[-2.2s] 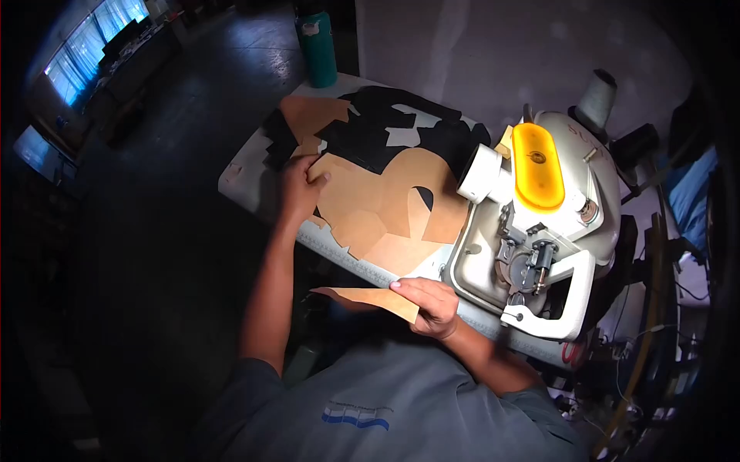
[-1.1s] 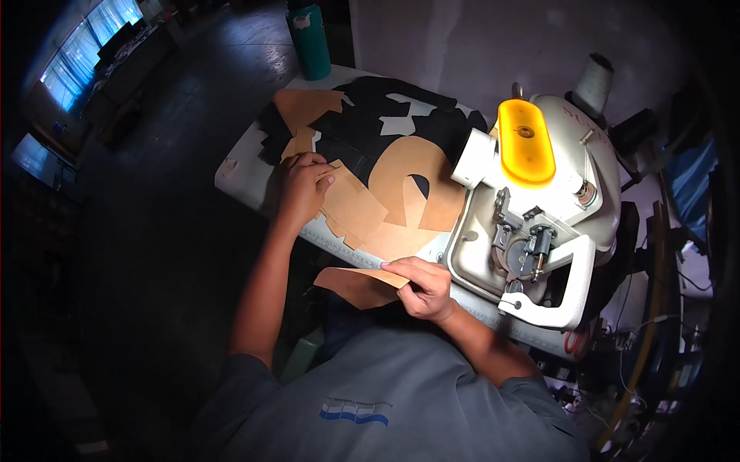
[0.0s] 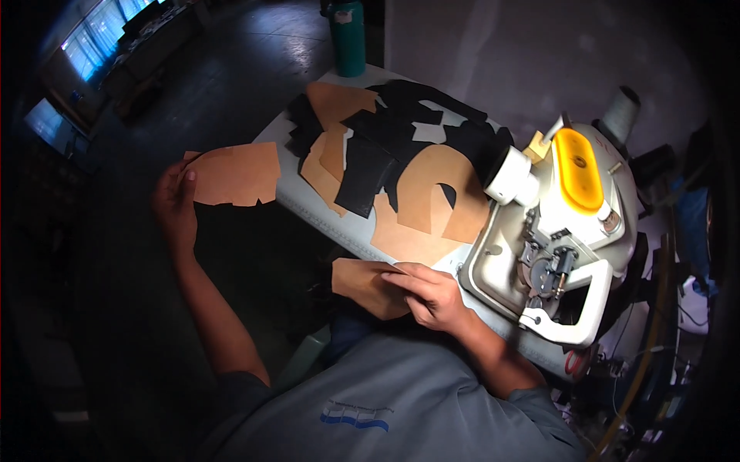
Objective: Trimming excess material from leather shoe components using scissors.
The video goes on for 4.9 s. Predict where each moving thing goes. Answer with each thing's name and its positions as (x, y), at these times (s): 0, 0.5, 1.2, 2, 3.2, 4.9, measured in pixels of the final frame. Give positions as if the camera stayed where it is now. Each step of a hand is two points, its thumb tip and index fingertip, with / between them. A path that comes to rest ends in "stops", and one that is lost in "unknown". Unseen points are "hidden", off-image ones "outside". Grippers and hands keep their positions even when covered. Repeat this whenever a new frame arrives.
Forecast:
tan angular leather piece: (370, 286) (380, 267) (380, 263) (371, 285) (402, 317) (404, 297)
wide tan leather panel: (410, 240) (410, 240) (410, 240) (410, 240) (427, 228) (393, 348)
notched tan leather piece: (234, 174) (240, 155) (272, 160) stops
left hand: (189, 169)/(189, 162) (208, 137)/(210, 127) (267, 130)/(263, 108) (393, 197)/(393, 178) (401, 239)/(390, 186) (467, 213)/(463, 181)
right hand: (410, 291)/(388, 275) (408, 280)/(396, 262) (405, 282)/(392, 264) (403, 328)/(390, 314) (429, 347)/(421, 332) (419, 331)/(425, 287)

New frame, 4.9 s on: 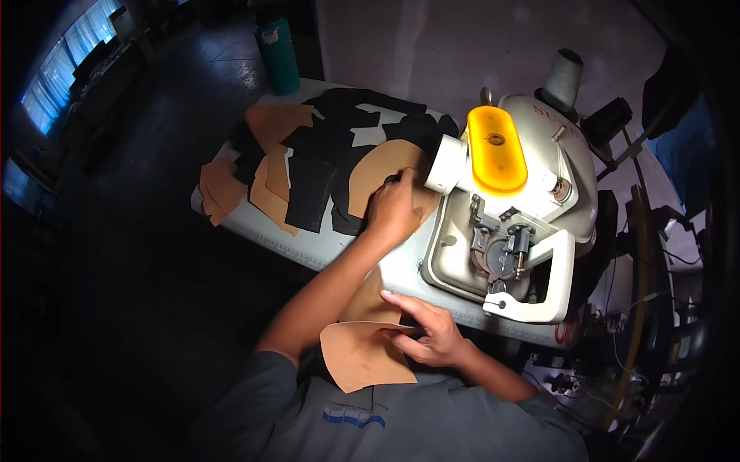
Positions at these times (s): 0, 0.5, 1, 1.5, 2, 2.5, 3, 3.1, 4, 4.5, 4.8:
tan angular leather piece: (368, 303) (318, 346) (345, 297) (339, 307) (340, 307) (332, 320) (349, 314) (345, 324) (334, 366) (333, 345) (337, 348)
wide tan leather panel: (365, 355) (366, 346) (370, 337) (374, 341) (374, 344) (375, 346) (375, 353) (375, 360) (367, 365) (369, 352) (368, 352)
U-shaped tan leather piece: (388, 165) (292, 88) (285, 146) (285, 146) (285, 146) (285, 146) (285, 146) (285, 146) (285, 146) (244, 144) (238, 152)
broad black leather piece: hidden hidden hidden hidden (335, 202) (404, 221) (391, 237) stops
left hand: (421, 208)/(411, 177) (286, 134)/(298, 109) (363, 201)/(354, 172) (315, 163)/(314, 142) (366, 204)/(352, 186) (370, 256)/(372, 255) (332, 244)/(332, 248) (319, 238)/(320, 238) (338, 195)/(307, 170) (269, 169)/(253, 157) (281, 176)/(269, 159)
right hand: (390, 333)/(386, 290) (387, 329)/(373, 285) (394, 323)/(384, 279) (396, 328)/(387, 285) (397, 331)/(388, 288) (398, 333)/(386, 293) (398, 338)/(380, 300) (403, 345)/(377, 310) (401, 344)/(372, 315) (404, 332)/(381, 300) (404, 330)/(382, 298)

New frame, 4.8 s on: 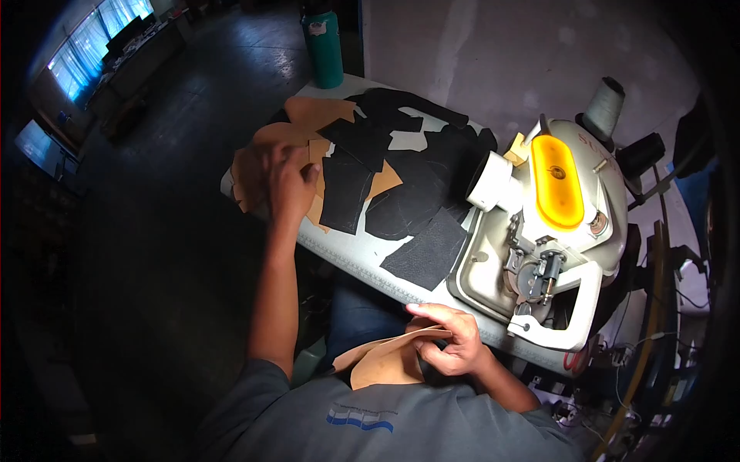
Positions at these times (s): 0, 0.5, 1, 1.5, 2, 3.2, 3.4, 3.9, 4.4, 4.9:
tan angular leather piece: (356, 352) (353, 349) (345, 351) (333, 295) (349, 169) hidden hidden hidden hidden hidden
wide tan leather panel: (391, 362) (392, 362) (386, 364) (379, 311) (388, 181) (404, 182) stops
flared black marked leather panel: (345, 196) (345, 196) (342, 190) (342, 202) (243, 205) (375, 286) (372, 272) (371, 301) (380, 297) (382, 298)
narrow black marked leather panel: hidden hidden hidden hidden hidden (411, 299) (406, 296) (434, 287) (430, 285) (429, 283)
left hand: (315, 170)/(305, 152) (328, 115)/(336, 106) (322, 170)/(339, 162) (348, 188)/(355, 151) (229, 192)/(216, 184) (373, 293)/(378, 264) (371, 276)/(395, 261) (311, 249)/(385, 249) (320, 238)/(386, 242) (319, 238)/(386, 239)
right hand: (425, 341)/(408, 307) (426, 345)/(413, 311) (417, 342)/(401, 308) (406, 306)/(403, 260) (410, 193)/(423, 173) (435, 305)/(440, 288) (432, 310)/(436, 298) (442, 312)/(445, 284) (448, 308)/(445, 277) (460, 307)/(446, 277)

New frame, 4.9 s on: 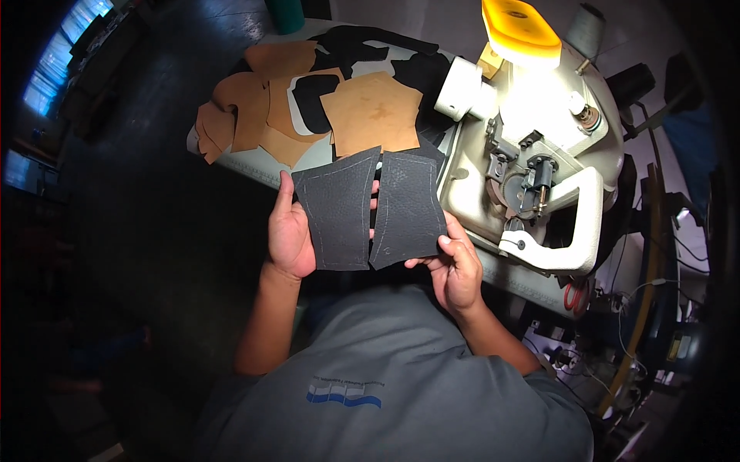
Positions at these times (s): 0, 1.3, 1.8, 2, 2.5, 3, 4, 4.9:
flared black marked leather panel: (339, 211) (301, 202) (290, 227) (332, 239) (395, 264) (393, 264) (343, 252) (331, 190)
narrow black marked leather panel: (406, 208) (382, 197) (361, 125) stops
red-handled scissors: (575, 293) (575, 293) (575, 293) (575, 293) (575, 293) (578, 313) (426, 240) (413, 295)
left hand: (282, 171)/(354, 165) (271, 174)/(317, 161) (263, 208)/(296, 186) (317, 217)/(355, 210) (397, 251)/(419, 239) (393, 264)/(406, 228) (304, 217)/(340, 215) (375, 221)/(367, 195)
right hand: (444, 236)/(426, 205) (413, 212)/(406, 184) (406, 269)/(405, 250) (548, 302)/(549, 296) (584, 292)/(594, 280) (570, 322)/(584, 304) (389, 257)/(408, 238) (393, 330)/(392, 282)

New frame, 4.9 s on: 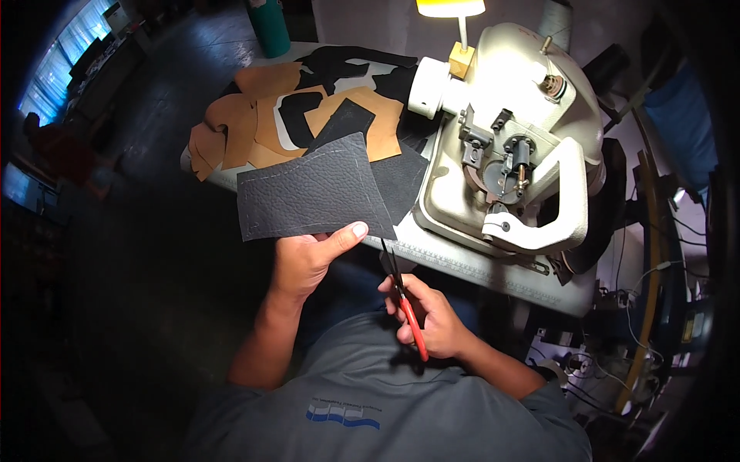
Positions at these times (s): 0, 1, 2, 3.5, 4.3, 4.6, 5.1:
flared black marked leather panel: (313, 194) (326, 200) (332, 203) (339, 199) (342, 209) (345, 211) (352, 215)
left hand: (358, 223)/(350, 198) (380, 246)/(375, 217) (381, 248)/(376, 215) (382, 238)/(377, 206) (380, 233)/(372, 210) (385, 238)/(378, 218) (391, 243)/(385, 224)
right hand: (385, 338)/(383, 289) (385, 329)/(382, 278) (387, 323)/(382, 278) (387, 314)/(384, 275) stops

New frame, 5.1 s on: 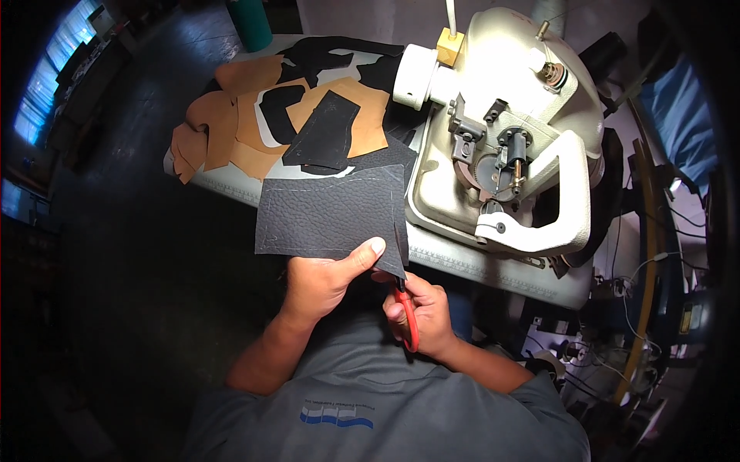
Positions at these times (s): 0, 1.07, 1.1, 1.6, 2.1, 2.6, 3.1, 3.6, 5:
flared black marked leather panel: (335, 216) (346, 220) (346, 220) (348, 228) (349, 233) (351, 240) (352, 245) (351, 247) (320, 200)
red-handled scissors: (404, 293) (409, 290) (409, 290) (412, 291) (409, 295) (412, 302) (415, 311) (415, 311) (405, 286)
left hand: (377, 244)/(370, 224) (372, 238)/(364, 220) (368, 237)/(361, 218) (372, 251)/(363, 229) (372, 256)/(365, 232) (375, 263)/(364, 236) (375, 268)/(367, 243) (374, 269)/(366, 245) (340, 236)/(335, 186)
right hand: (378, 312)/(376, 272) (382, 297)/(379, 274) (383, 296)/(380, 273) (386, 292)/(381, 267) (384, 295)/(380, 276) (382, 295)/(380, 278) (381, 295)/(382, 274) (384, 293)/(383, 272) (383, 299)/(377, 278)

